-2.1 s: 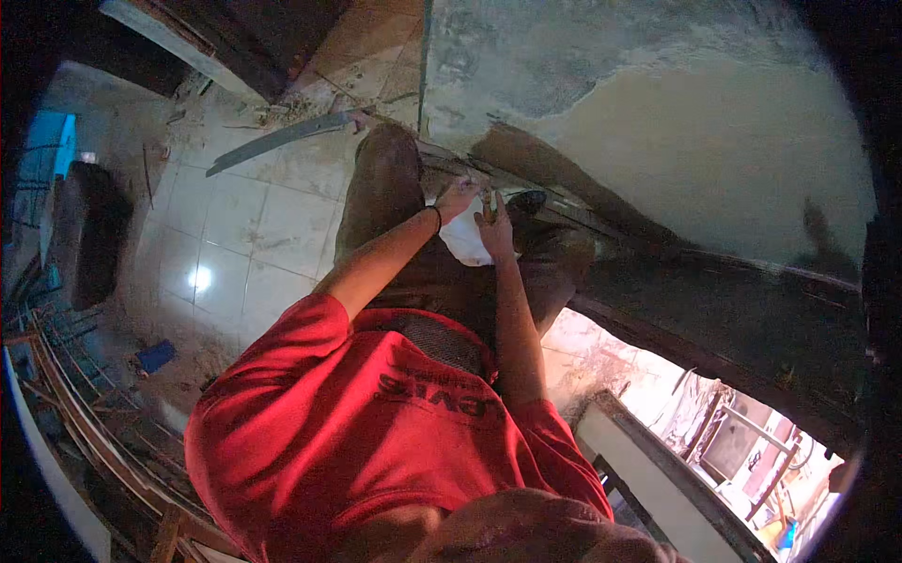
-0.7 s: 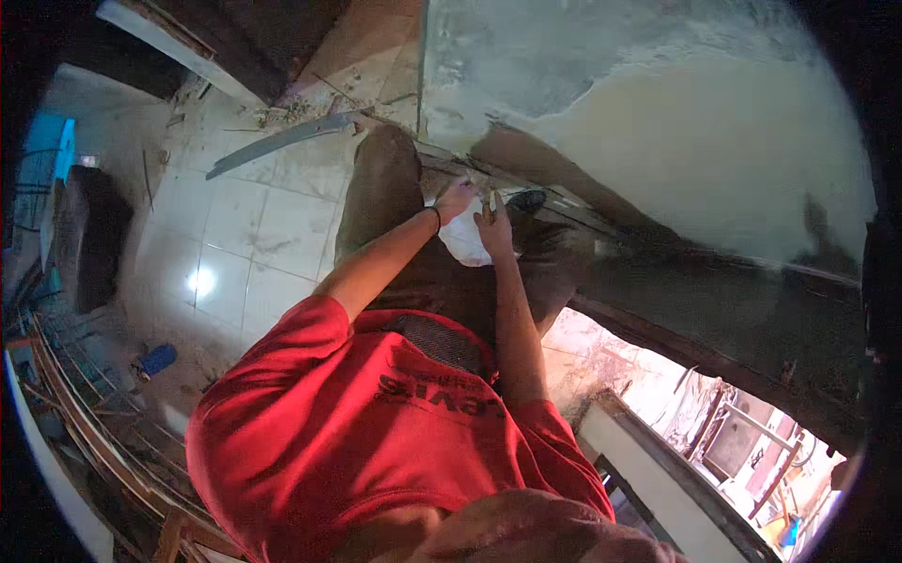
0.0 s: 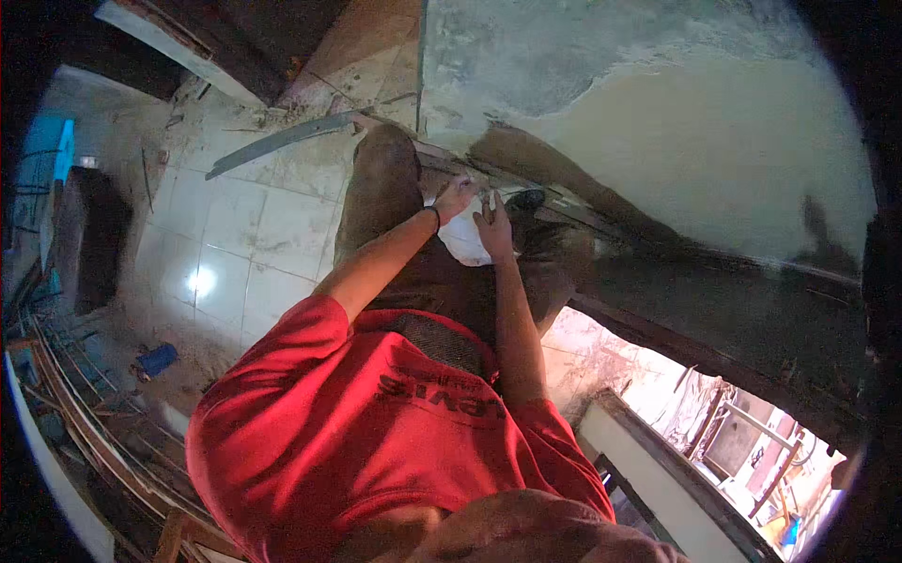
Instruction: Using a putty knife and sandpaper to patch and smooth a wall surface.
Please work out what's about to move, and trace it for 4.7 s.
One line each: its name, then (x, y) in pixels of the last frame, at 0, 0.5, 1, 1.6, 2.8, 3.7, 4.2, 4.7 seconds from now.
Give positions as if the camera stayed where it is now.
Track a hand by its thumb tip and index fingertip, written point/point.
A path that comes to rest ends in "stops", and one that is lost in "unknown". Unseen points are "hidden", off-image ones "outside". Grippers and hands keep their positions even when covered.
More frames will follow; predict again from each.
metal putty knife: (483, 193) (484, 191) (483, 191) (484, 191) (481, 198) (594, 96) (606, 92) (627, 79)
left hand: (475, 186)/(476, 185) (475, 189)/(476, 190) (474, 191)/(475, 185) (470, 194)/(474, 184) (466, 195)/(472, 186) (491, 172)/(495, 178) (490, 183)/(496, 182) (483, 187)/(488, 181)
right hand: (473, 213)/(495, 189) (473, 214)/(496, 190) (473, 214)/(496, 189) (474, 214)/(497, 189) (471, 216)/(493, 196) (604, 121)/(609, 109) (609, 113)/(612, 102) (638, 99)/(639, 86)

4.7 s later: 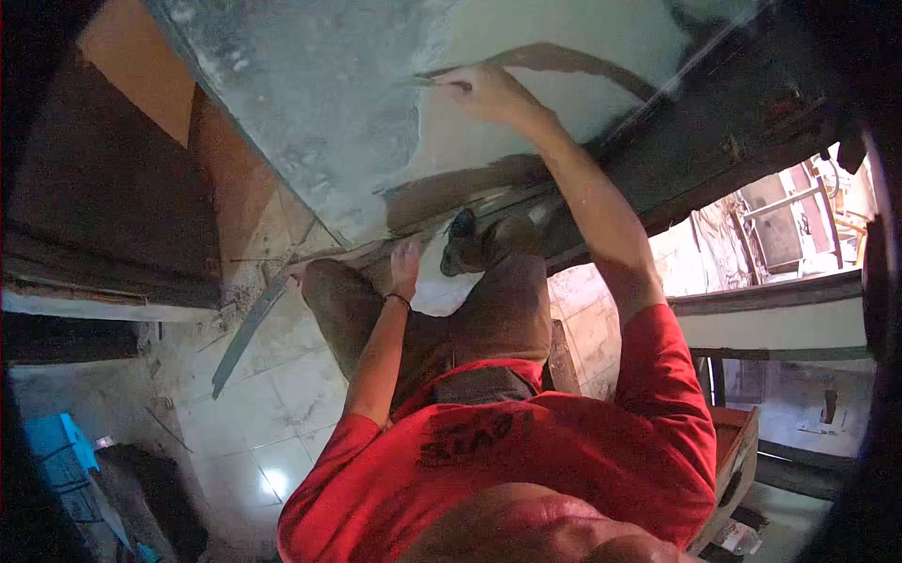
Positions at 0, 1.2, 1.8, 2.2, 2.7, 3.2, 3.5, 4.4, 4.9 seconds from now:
metal putty knife: (430, 82) (426, 101) (422, 115) (406, 117) (409, 105) (426, 88) (423, 104) (426, 238) (418, 241)
left hand: (416, 246)/(417, 238) (415, 258)/(414, 243) (423, 263)/(414, 244) (421, 257)/(419, 245) (423, 255)/(418, 246) (422, 250)/(417, 247) (420, 252)/(417, 245) (417, 251)/(419, 253) (416, 256)/(416, 258)
right hand: (449, 88)/(443, 77) (438, 105)/(434, 100) (442, 120)/(432, 112) (433, 127)/(421, 118) (438, 117)/(425, 104) (450, 106)/(438, 91) (449, 126)/(438, 109) (434, 252)/(435, 240) (428, 258)/(428, 241)

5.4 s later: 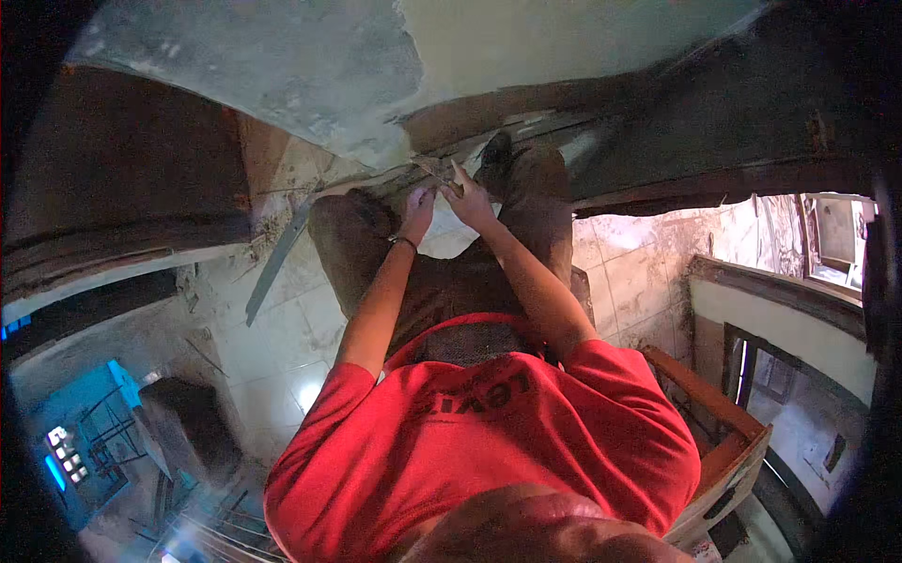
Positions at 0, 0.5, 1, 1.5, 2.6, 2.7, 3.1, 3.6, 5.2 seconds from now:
metal putty knife: (444, 173) (443, 175) (444, 177) (441, 180) (441, 179) (445, 178) (424, 132) (420, 101) (415, 109)
left hand: (433, 190)/(433, 191) (432, 190)/(434, 192) (436, 191)/(436, 190) (439, 190)/(438, 191) (437, 186)/(439, 181) (435, 180)/(432, 175) (429, 124)/(443, 127) (442, 107)/(442, 99) (435, 119)/(438, 113)
right hand: (443, 190)/(454, 159) (443, 192)/(454, 164) (445, 195)/(452, 169) (446, 195)/(453, 169) (446, 195)/(453, 171) (448, 196)/(454, 172) (434, 150)/(433, 132) (426, 114)/(424, 100) (430, 127)/(426, 111)

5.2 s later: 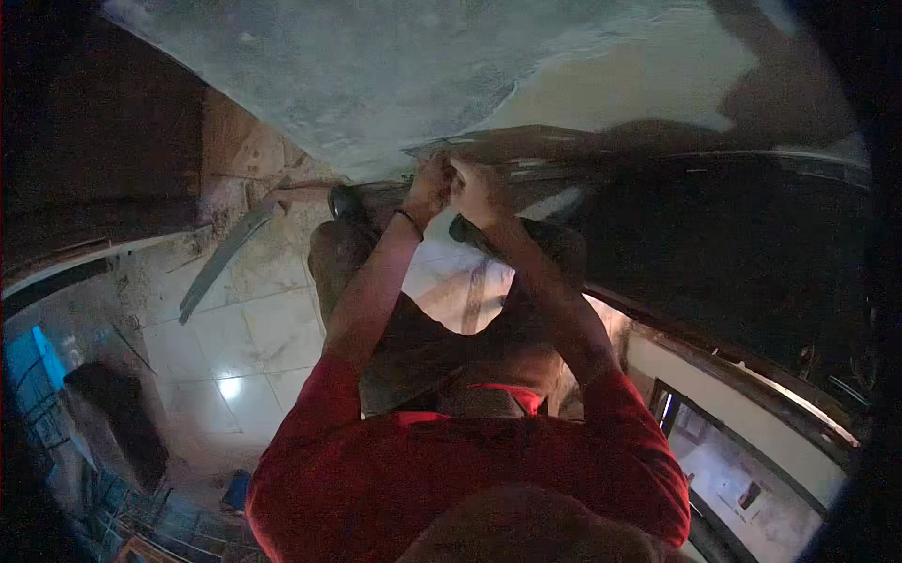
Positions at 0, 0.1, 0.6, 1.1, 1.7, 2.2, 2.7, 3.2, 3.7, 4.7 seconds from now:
metal putty knife: (438, 156) (435, 159) (424, 158) (420, 157) (425, 156) (432, 155) (443, 154) (453, 145) (464, 143) (450, 216)
left hand: (457, 175)/(458, 164) (454, 174)/(457, 164) (456, 186)/(452, 161) (446, 187)/(440, 165) (438, 157)/(447, 155) (455, 169)/(456, 158) (455, 162)/(463, 158) (457, 146)/(473, 149) (470, 143)/(491, 145) (453, 236)/(451, 225)
right hand: (453, 185)/(451, 164) (452, 187)/(451, 166) (441, 184)/(439, 161) (437, 187)/(435, 163) (443, 182)/(441, 160) (450, 188)/(448, 165) (457, 184)/(454, 165) (468, 183)/(468, 156) (477, 185)/(476, 160) (446, 227)/(453, 209)

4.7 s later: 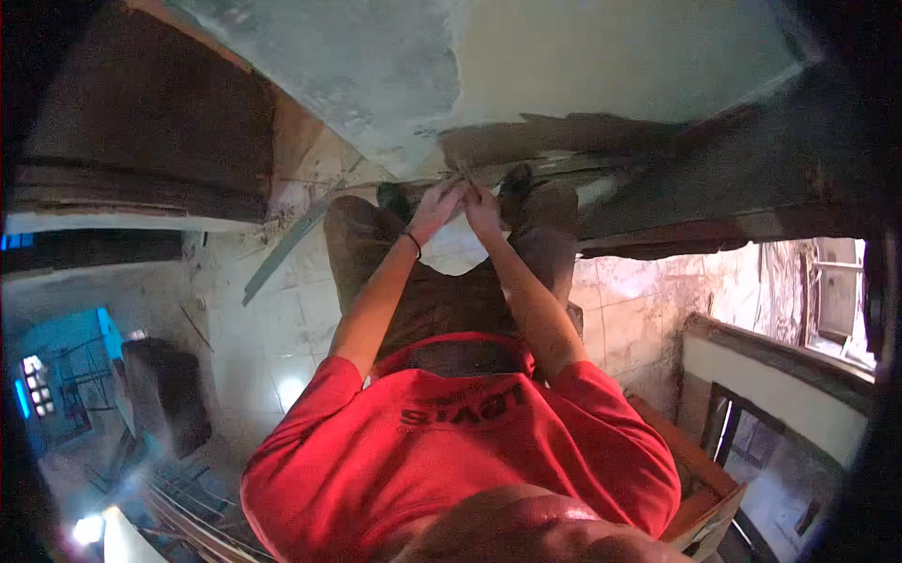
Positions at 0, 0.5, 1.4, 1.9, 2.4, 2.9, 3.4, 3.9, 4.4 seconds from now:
metal putty knife: (465, 177) (446, 187) (447, 184) (433, 195) (433, 195) (439, 189) (438, 188) (448, 179) (466, 171)
left hand: (461, 186)/(464, 183) (428, 193)/(433, 188) (428, 192)/(440, 196) (415, 189)/(437, 198) (416, 189)/(436, 197) (410, 186)/(434, 186) (409, 186)/(432, 184) (403, 188)/(426, 184) (404, 191)/(425, 184)
right hand: (465, 192)/(473, 178) (448, 203)/(464, 175) (456, 206)/(455, 208) (438, 217)/(449, 228) (433, 221)/(451, 229) (438, 210)/(452, 222) (439, 208)/(452, 221) (445, 199)/(455, 209) (458, 185)/(464, 197)

